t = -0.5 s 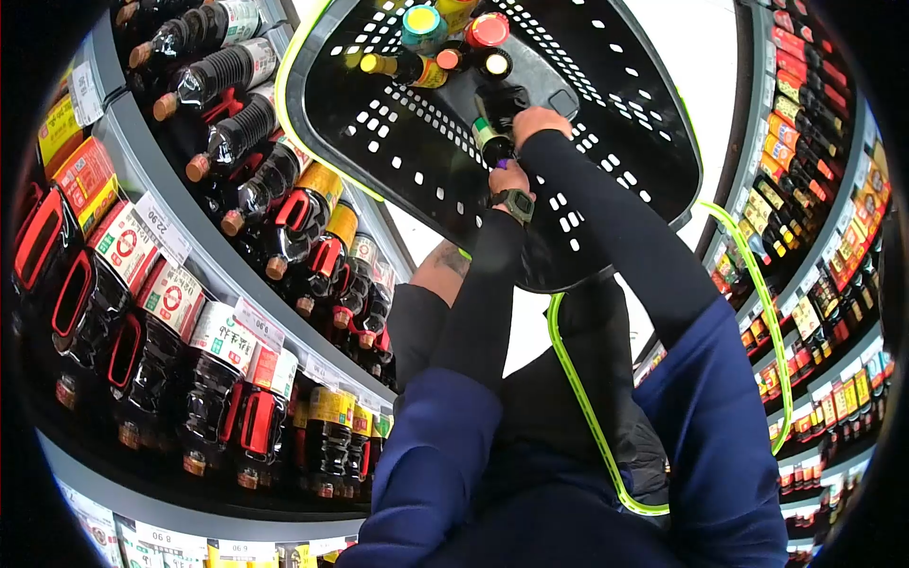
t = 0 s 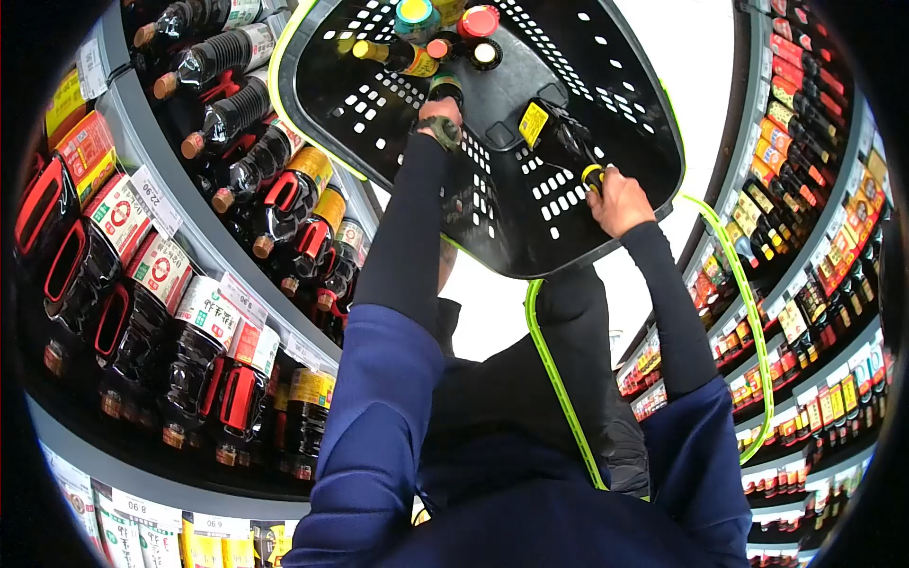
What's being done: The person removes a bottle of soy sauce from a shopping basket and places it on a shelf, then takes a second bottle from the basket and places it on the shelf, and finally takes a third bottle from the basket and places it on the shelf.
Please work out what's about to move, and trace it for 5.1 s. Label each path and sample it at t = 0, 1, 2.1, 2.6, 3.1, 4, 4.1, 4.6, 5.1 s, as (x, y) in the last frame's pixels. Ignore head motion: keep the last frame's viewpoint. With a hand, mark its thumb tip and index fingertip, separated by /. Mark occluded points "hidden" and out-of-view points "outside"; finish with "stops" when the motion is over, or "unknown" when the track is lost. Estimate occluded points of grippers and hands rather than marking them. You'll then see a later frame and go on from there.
dark soy sauce bottle with yellow label and cap: (558, 139) (556, 295) (586, 564) outside outside outside outside outside outside
black shopping basket with green rim and handle: (483, 121) (483, 121) (535, 328) (490, 414) (473, 388) (480, 321) stops
left hand: (451, 103)/(452, 110) (504, 237)/(503, 215) (646, 527)/(640, 506) outside/(543, 553) outside/(519, 563) outside outside outside outside
right hand: (593, 193)/(608, 185) (577, 382)/(594, 359) (620, 553)/(630, 554) outside outside outside outside outside outside

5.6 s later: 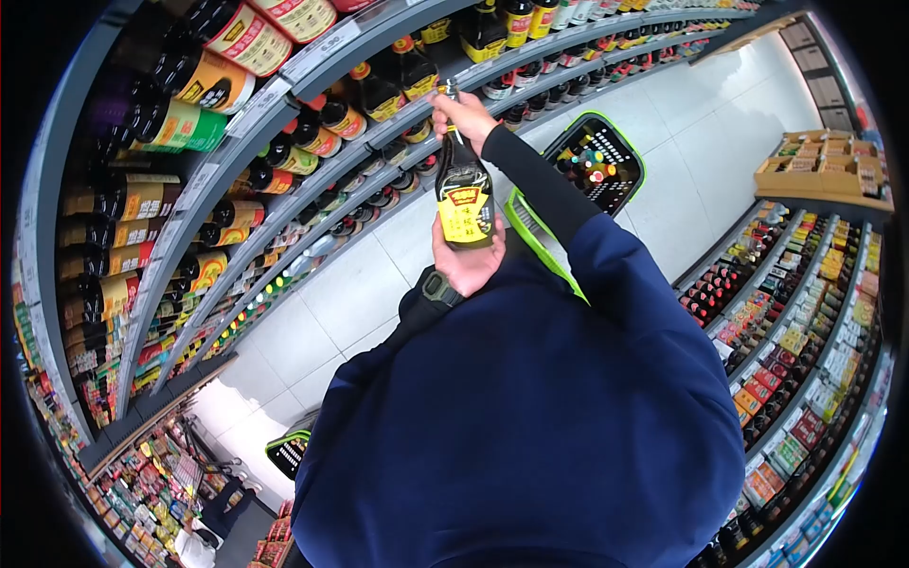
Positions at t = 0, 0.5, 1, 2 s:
dark soy sauce bottle with yellow label and cap: (463, 185) (472, 186) (471, 184) (479, 91)
left hand: (441, 213)/(487, 207) (446, 212)/(488, 209) (446, 211)/(488, 205) (442, 99)/(498, 94)
right hand: (431, 100)/(430, 104) (450, 102)/(452, 107) (443, 99)/(448, 104) (482, 75)/(495, 92)

